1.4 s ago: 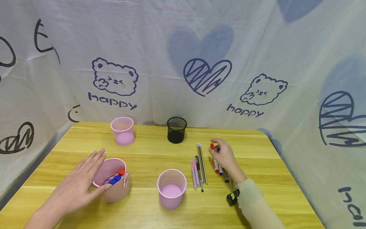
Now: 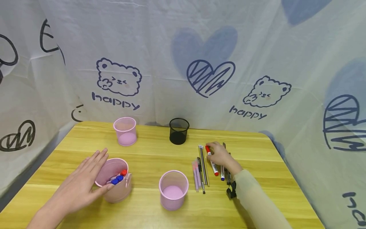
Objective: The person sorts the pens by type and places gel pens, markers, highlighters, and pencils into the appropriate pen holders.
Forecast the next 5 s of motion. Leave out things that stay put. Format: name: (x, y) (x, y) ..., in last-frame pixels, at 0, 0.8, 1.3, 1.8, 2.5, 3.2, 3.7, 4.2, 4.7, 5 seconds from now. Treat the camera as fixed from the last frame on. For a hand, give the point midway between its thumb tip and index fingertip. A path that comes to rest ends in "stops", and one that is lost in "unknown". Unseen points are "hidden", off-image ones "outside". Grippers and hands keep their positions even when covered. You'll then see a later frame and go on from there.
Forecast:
white marker with red cap: (212, 162) (213, 159) (213, 153) (211, 148) (194, 143) (170, 146) (151, 152) (138, 160) (130, 164) (126, 166)
right hand: (204, 148) (206, 144) (209, 139) (207, 135) (194, 133) (174, 138) (159, 145) (145, 153) (133, 159) (129, 161)

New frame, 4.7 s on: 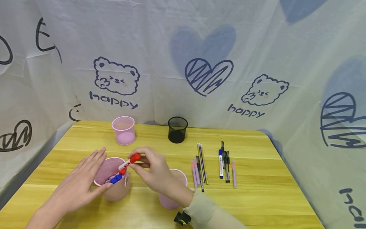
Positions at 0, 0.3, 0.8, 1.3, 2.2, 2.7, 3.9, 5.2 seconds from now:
white marker with red cap: (128, 163) (125, 165) (121, 168) stops
right hand: (132, 158) (127, 161) (125, 162) (127, 160) (139, 155) (170, 144) (216, 144) (208, 151)

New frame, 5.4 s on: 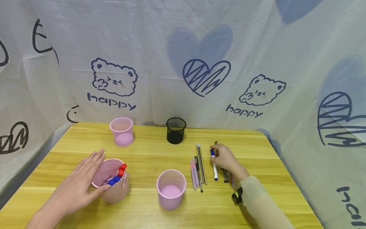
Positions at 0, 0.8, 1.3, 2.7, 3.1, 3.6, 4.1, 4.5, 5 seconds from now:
white marker with blue cap: (214, 165) (212, 156) (205, 149) (152, 145) (136, 150) (125, 157) (117, 166) (113, 174) (113, 175)
right hand: (208, 150) (209, 142) (204, 136) (159, 136) (144, 140) (132, 148) (123, 158) (119, 164) (126, 160)

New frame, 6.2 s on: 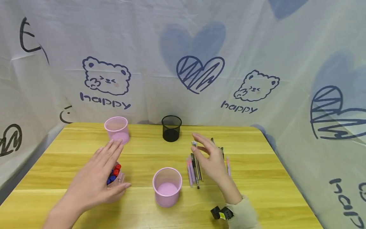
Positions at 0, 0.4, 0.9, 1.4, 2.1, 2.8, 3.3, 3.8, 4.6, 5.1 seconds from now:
lilac highlighter with pink cap: (229, 168) (229, 168) (229, 168) (229, 168) (227, 170) (224, 166) (211, 158) (189, 157) (170, 177) (170, 179)
left hand: (129, 161) (152, 163) (165, 169) (167, 169) unknown
right hand: (191, 140) (211, 140) (220, 146) (223, 151) (223, 153) (221, 148) (216, 141) (201, 141) (176, 163) (173, 166)

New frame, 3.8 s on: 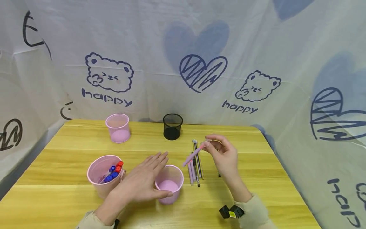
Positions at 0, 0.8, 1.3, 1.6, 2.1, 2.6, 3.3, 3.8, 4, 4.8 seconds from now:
lilac highlighter with pink cap: (194, 155) (173, 175) (173, 177) (170, 179) stops
right hand: (203, 140) (178, 161) (175, 164) (174, 164) (178, 158) (190, 148) (187, 153) (182, 157) (180, 159) (179, 160)

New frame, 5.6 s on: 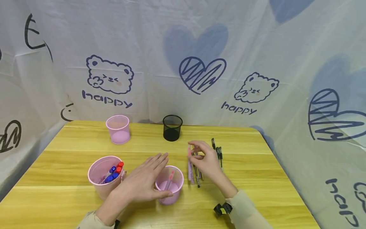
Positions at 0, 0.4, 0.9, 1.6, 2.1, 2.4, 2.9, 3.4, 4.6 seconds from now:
lilac highlighter with pink cap: (189, 163) (193, 161) (185, 165) (177, 176) (175, 179) stops
right hand: (187, 148) (192, 145) (187, 150) (179, 162) (178, 164) (178, 166) (178, 163) (190, 146) (185, 156)

